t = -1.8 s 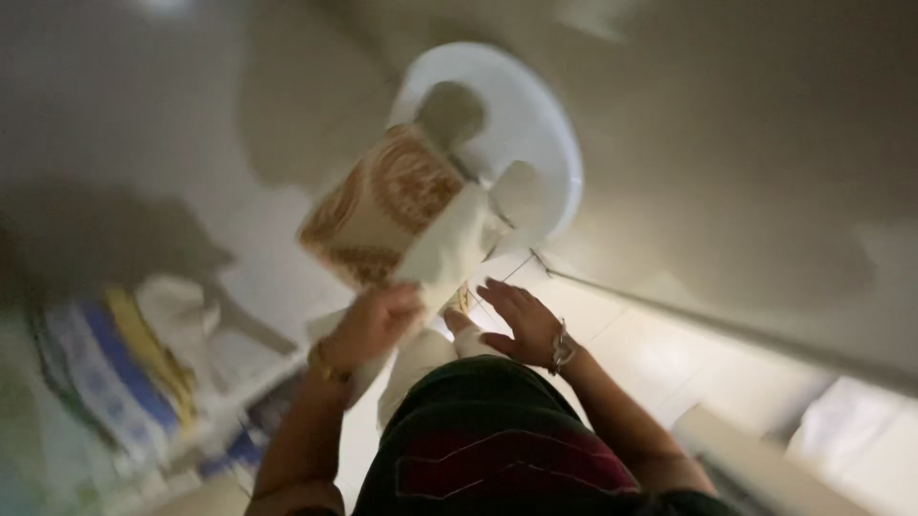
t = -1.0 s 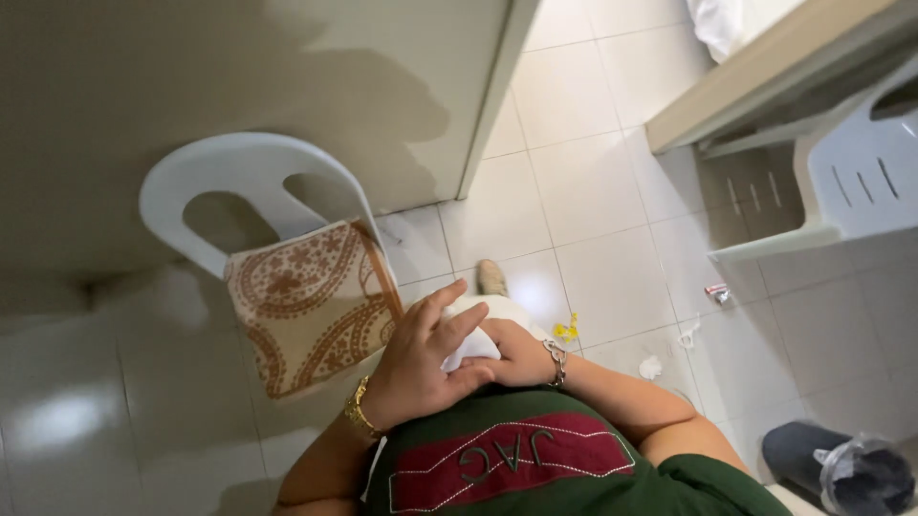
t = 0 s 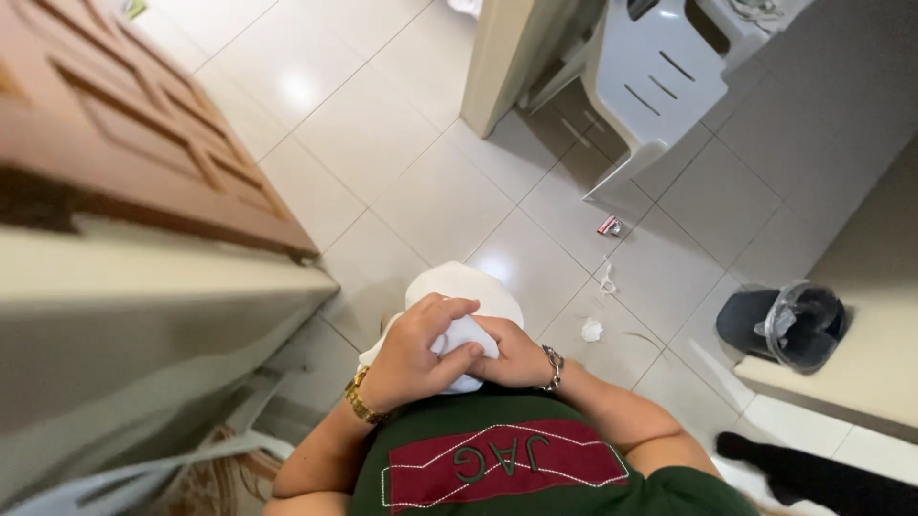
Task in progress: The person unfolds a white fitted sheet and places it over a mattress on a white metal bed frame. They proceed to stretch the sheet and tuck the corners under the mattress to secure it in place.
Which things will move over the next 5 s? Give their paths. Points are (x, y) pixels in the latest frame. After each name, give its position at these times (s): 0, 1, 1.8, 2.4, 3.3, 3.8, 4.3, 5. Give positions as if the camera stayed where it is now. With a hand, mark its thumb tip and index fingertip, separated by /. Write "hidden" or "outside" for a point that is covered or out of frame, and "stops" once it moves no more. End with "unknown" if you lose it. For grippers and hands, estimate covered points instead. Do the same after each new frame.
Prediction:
white fitted sheet: (462, 344) outside outside outside outside outside outside outside
left hand: (475, 349)/(472, 305) outside outside outside outside outside outside outside
right hand: (460, 362)/(447, 338) (323, 17)/(315, 12) outside outside outside outside outside outside

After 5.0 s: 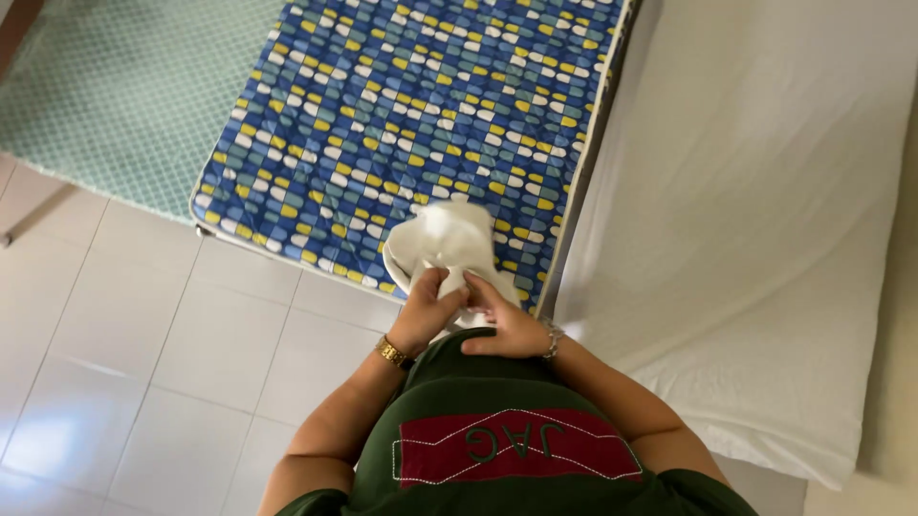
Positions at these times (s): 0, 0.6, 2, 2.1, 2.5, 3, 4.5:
white fitted sheet: (448, 255) (476, 226) (563, 161) (553, 140) (418, 161) (450, 237) (451, 317)
left hand: (465, 291)/(462, 276) (472, 273)/(471, 204) (402, 144)/(402, 142) (370, 109)/(367, 111) (422, 262)/(448, 228) (420, 298)/(434, 296) (374, 368)/(391, 366)
right hand: (466, 340)/(461, 281) (516, 262)/(518, 236) (836, 186)/(803, 135) (851, 241)/(830, 188) (448, 273)/(441, 259) (452, 329)/(444, 312) (506, 373)/(506, 365)

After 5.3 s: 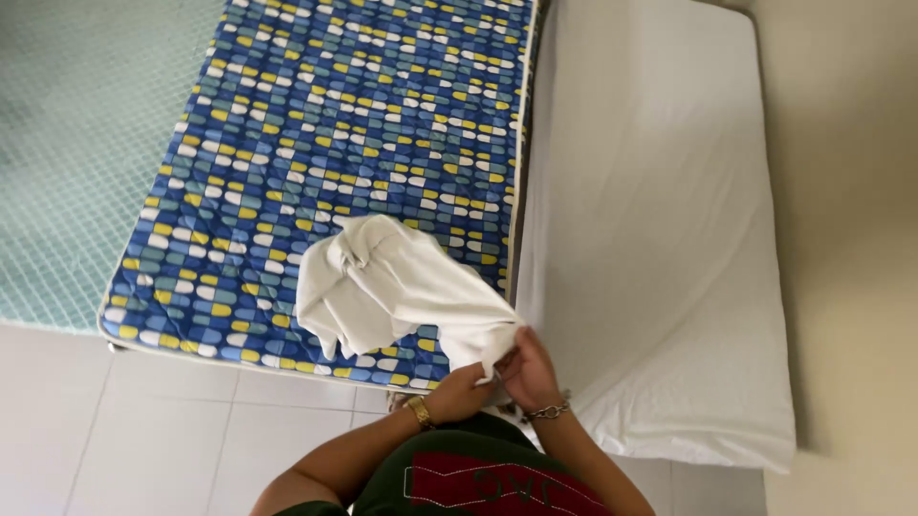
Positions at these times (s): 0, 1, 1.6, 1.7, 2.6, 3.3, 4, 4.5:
white fitted sheet: (402, 287) (467, 338) (463, 333) (468, 330) (469, 368) (428, 324) (370, 130) (406, 129)
left hand: (498, 382)/(497, 370) (587, 387)/(560, 349) (536, 339)/(539, 323) (531, 345)/(530, 329) (438, 443)/(434, 428) (388, 395)/(373, 391) (511, 267)/(501, 271) (547, 213)/(529, 211)
right hand: (524, 330)/(508, 320) (560, 313)/(541, 308) (568, 332)/(550, 317) (579, 323)/(564, 316) (602, 333)/(587, 327) (509, 222)/(492, 238) (517, 199)/(492, 175) (521, 205)/(487, 208)

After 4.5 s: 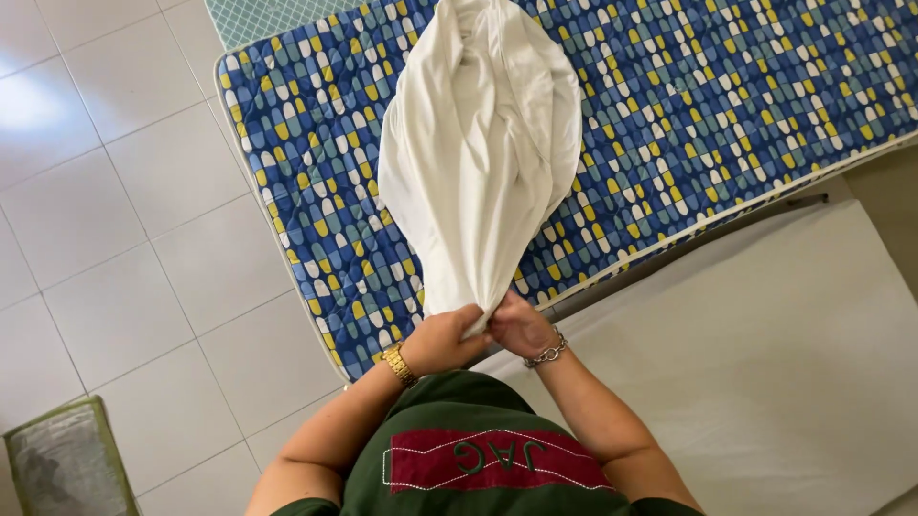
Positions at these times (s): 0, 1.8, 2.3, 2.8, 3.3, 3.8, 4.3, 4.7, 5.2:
white fitted sheet: (480, 158) (413, 79) (425, 231) (372, 256) (386, 277) (458, 253) (441, 300) (437, 283) (547, 152)
left hand: (490, 342)/(486, 322) (11, 227)/(18, 204) (296, 362)/(296, 346) (411, 395)/(416, 376) outside (501, 348)/(488, 302) (461, 442)/(451, 438) (211, 447)/(210, 440) (143, 466)/(159, 436)
right hand: (494, 311)/(476, 281) outside (572, 371)/(570, 348) (418, 352)/(413, 325) (482, 235)/(479, 220) (519, 347)/(518, 326) (516, 292)/(505, 291) (585, 260)/(575, 250) (712, 135)/(714, 114)

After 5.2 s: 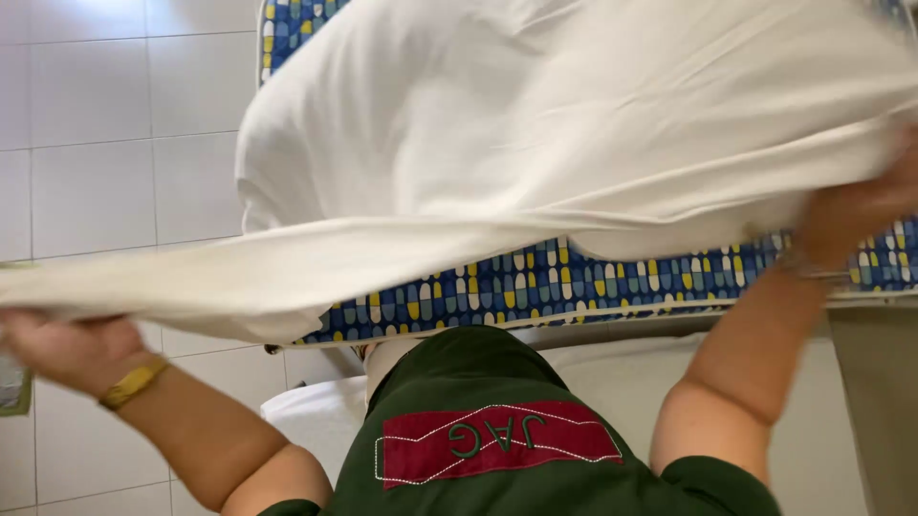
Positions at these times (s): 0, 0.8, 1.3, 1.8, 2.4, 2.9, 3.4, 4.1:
white fitted sheet: (516, 151) (423, 185) (419, 193) (431, 204) (422, 230) (472, 134) (520, 123) (443, 157)
left hand: (16, 293)/(46, 273) (448, 314)/(457, 298) (441, 354)/(455, 338) (393, 332)/(395, 305) (359, 386)/(356, 380) (370, 136)/(372, 128) (404, 254)/(402, 237) (404, 287)/(402, 279)
right hand: (687, 203)/(694, 184) (492, 277)/(491, 268) (463, 283)/(464, 246) (568, 239)/(575, 237) (564, 395)/(561, 396) (678, 57)/(650, 61) (852, 269)/(849, 257) (625, 303)/(621, 299)

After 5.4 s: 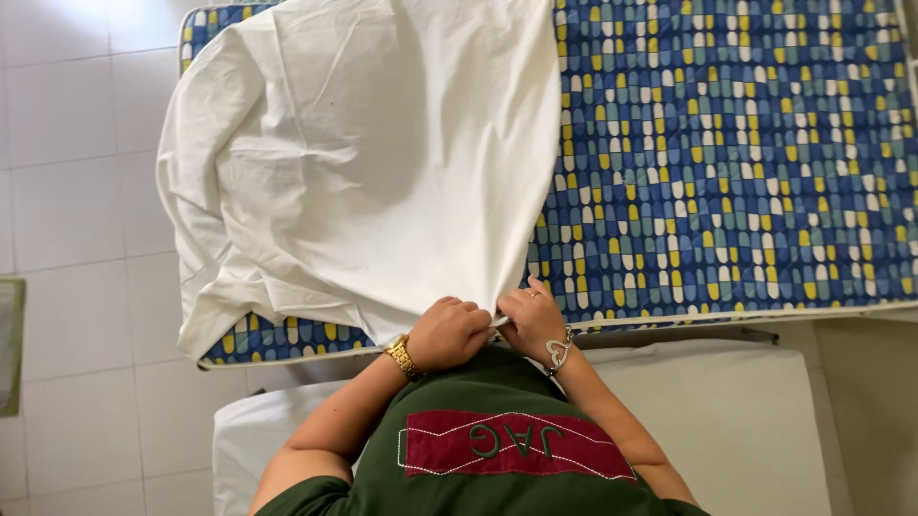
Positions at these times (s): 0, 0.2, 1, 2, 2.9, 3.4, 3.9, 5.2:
white fitted sheet: (366, 172) (352, 168) (368, 160) (501, 142) (495, 133) (574, 145) (704, 151) (788, 153)
left hand: (489, 332)/(475, 332) (488, 320)/(470, 320) (490, 300)/(493, 276) (726, 301)/(733, 295) (664, 258)/(666, 264) (718, 291)/(697, 289) (839, 277)/(850, 264) outside
right hand: (495, 319)/(501, 311) (519, 315)/(517, 306) (583, 310)/(579, 302) (657, 290)/(647, 247) (726, 229)/(674, 219) (856, 218)/(806, 202) outside outside

